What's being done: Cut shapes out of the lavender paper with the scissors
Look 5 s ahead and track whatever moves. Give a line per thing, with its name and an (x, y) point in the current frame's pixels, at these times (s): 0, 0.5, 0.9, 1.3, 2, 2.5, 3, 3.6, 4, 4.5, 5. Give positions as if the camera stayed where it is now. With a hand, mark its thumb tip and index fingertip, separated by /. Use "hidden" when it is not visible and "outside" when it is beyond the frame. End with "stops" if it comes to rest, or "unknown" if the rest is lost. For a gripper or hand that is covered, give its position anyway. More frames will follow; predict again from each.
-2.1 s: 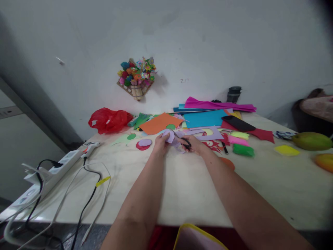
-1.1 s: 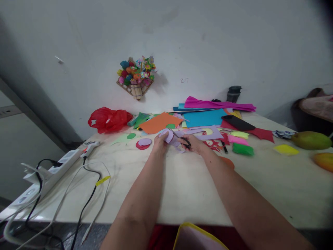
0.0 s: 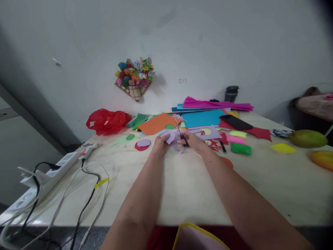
left hand: (171, 134)/(169, 132) (176, 138)/(174, 137) (175, 133)/(173, 133) (172, 132)/(170, 132) (170, 134)/(170, 132) (168, 132)/(168, 130) stops

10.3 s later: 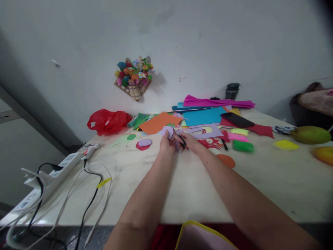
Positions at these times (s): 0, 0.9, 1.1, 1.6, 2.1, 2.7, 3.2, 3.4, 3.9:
left hand: (167, 131)/(168, 130) (173, 132)/(171, 131) (175, 132)/(173, 132) (172, 132)/(171, 131) stops
right hand: (172, 137)/(176, 140) (178, 136)/(183, 139) (179, 138)/(184, 140) (178, 139)/(184, 142) (178, 139)/(183, 142) stops

